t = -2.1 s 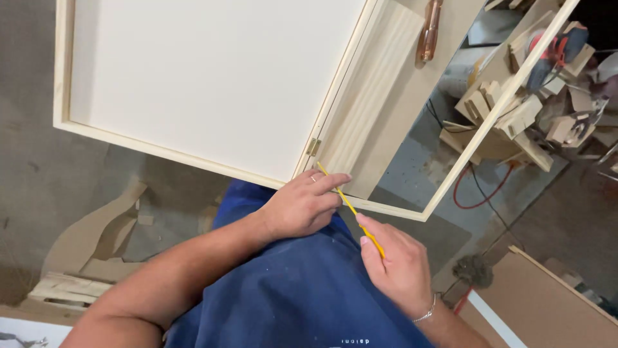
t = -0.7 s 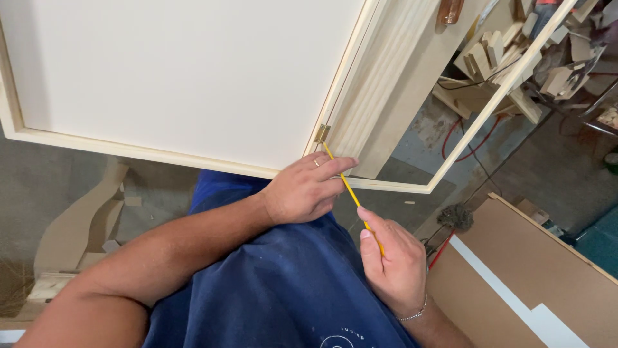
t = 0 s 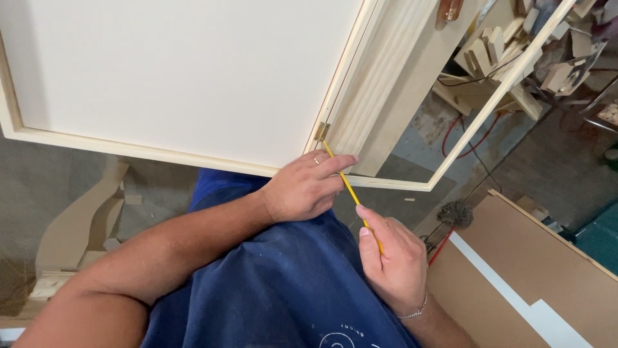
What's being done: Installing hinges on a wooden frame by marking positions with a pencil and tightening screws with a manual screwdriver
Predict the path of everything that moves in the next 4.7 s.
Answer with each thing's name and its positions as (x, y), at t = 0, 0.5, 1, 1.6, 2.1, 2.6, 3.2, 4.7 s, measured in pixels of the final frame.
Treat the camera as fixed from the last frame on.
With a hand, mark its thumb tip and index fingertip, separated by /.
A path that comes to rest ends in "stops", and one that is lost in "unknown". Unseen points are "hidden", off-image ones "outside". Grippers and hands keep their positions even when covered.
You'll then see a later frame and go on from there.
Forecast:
yellow screwdriver: (356, 202) (354, 200) (352, 199) (352, 194) (354, 191) (373, 204) (415, 182) (411, 188)
hinged wooden lid frame: (435, 61) (435, 60) (438, 58) (442, 56) (451, 52) (435, 43) (446, 85) (446, 85)
left hand: (332, 188)/(334, 190) (332, 188)/(331, 190) (330, 191)/(331, 189) (328, 193)/(338, 185) (331, 187)/(339, 183) (335, 199)/(340, 196) (310, 163)/(313, 164) (317, 141)/(320, 147)
right hand: (367, 229)/(358, 210) (365, 225)/(355, 207) (362, 220)/(354, 205) (365, 213)/(354, 201) (369, 208)/(359, 196) (391, 224)/(377, 209) (435, 200)/(432, 187) (427, 197)/(422, 187)

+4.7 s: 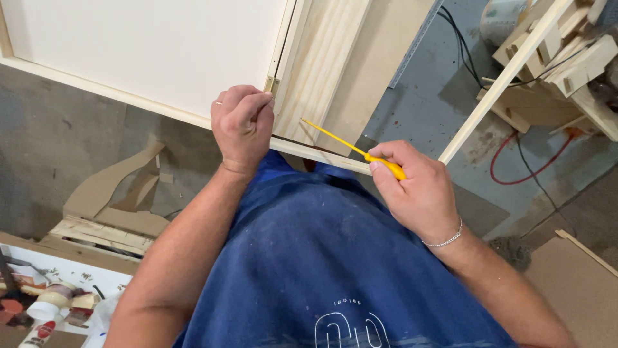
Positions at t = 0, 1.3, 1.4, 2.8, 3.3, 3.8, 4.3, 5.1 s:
yellow screwdriver: (359, 152) (352, 143) (352, 143) (280, 130) (276, 115) (266, 119) (273, 115) (268, 119)
left hand: (269, 96)/(270, 102) (269, 98)/(269, 103) (268, 98)/(269, 104) (267, 102)/(268, 108) (272, 99)/(270, 106) (285, 112)/(266, 115) (287, 120)/(266, 127) (290, 119)/(269, 123)
right hand: (377, 164)/(372, 153) (369, 156)/(364, 146) (368, 156)/(365, 146) (296, 137)/(295, 133) (293, 123)/(294, 101) (283, 125)/(281, 105) (289, 121)/(294, 100) (276, 125)/(280, 103)

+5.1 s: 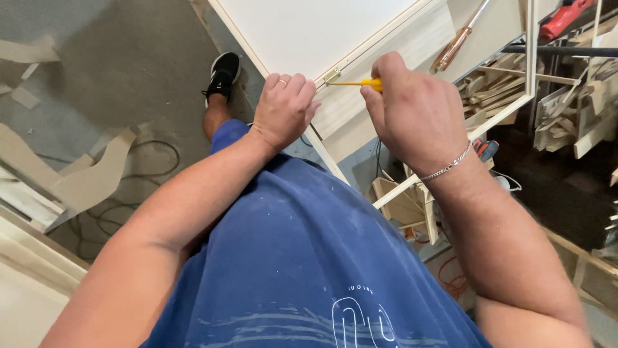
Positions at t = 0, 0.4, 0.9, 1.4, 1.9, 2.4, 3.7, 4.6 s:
yellow screwdriver: (362, 83) (361, 85) (366, 89) (365, 91) (364, 82) (361, 79) (347, 79) (356, 87)
left hand: (316, 105)/(307, 96) (317, 107)/(305, 94) (311, 102)/(308, 83) (312, 103)/(304, 94) (311, 96)/(305, 102) (315, 97)/(307, 99) (321, 99)/(311, 94) (320, 98)/(312, 97)
right hand: (365, 92)/(386, 76) (370, 95)/(383, 79) (373, 104)/(383, 84) (373, 102)/(391, 96) (378, 84)/(386, 59) (369, 76)/(386, 64) (358, 71)/(375, 62) (369, 96)/(372, 73)

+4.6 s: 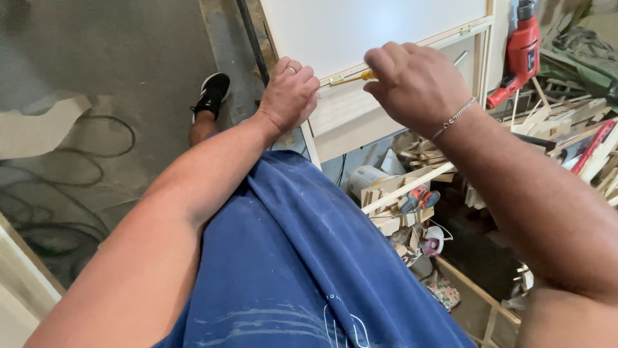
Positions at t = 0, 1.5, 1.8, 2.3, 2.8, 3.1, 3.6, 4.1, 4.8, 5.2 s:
yellow screwdriver: (361, 77) (357, 85) (358, 90) (362, 88) (364, 87) (361, 85) (365, 94) (365, 95) (356, 84) (371, 97)
left hand: (316, 94)/(310, 90) (320, 92)/(315, 89) (320, 96)/(317, 92) (328, 92)/(328, 86) (321, 151)/(331, 114) (343, 124)/(339, 118) stops
right hand: (369, 89)/(379, 67) (379, 97)/(375, 95) (377, 105)/(378, 102) (382, 102)/(379, 99) (381, 100)/(381, 101) (380, 94)/(378, 97) (373, 97)/(371, 98) (378, 97)/(372, 99) (376, 104)/(372, 99) (376, 104)/(374, 102)

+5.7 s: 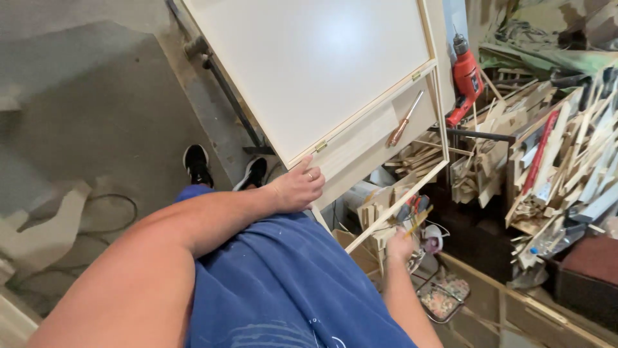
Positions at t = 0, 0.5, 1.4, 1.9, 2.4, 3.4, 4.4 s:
yellow screwdriver: (415, 227) (428, 257) (390, 200) (384, 202) (373, 200) (453, 227) (370, 173)
hinged wooden lid frame: (380, 159) (403, 171) (321, 38) (342, 34) (339, 36) (445, 130) (381, 154)
left hand: (311, 209)/(315, 188) (315, 205)/(311, 201) (269, 130)/(263, 134) (245, 97)/(224, 81) (234, 84)/(228, 74) (338, 209)/(344, 200) (329, 216)/(322, 217)
right hand: (402, 228)/(396, 228) (419, 251)/(409, 247) (379, 197)/(366, 194) (372, 201)/(361, 198) (368, 202)/(360, 199) (443, 238)/(449, 236) (379, 182)/(380, 174)

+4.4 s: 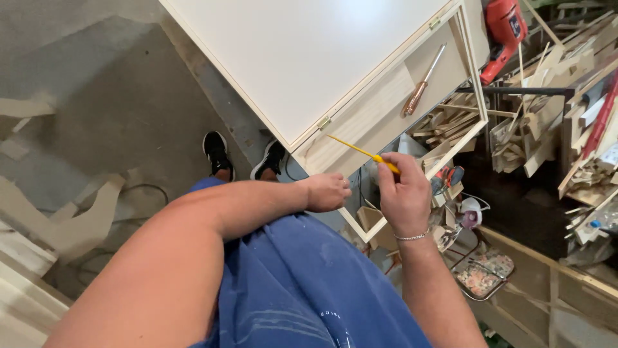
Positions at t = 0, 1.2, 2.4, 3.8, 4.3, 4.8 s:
yellow screwdriver: (369, 155) (372, 131) (361, 105) stops
brown-handled screwdriver: (424, 82) (424, 82) (429, 104) (332, 138) (327, 129) (342, 130)
left hand: (341, 200)/(333, 201) (322, 140)/(313, 131) (314, 145)/(307, 132) (311, 147)/(305, 143) stops
right hand: (383, 163)/(383, 155) (376, 129)/(390, 139) (427, 118)/(421, 117) (367, 149)/(355, 145) (376, 141)/(349, 133) (371, 143)/(379, 118)

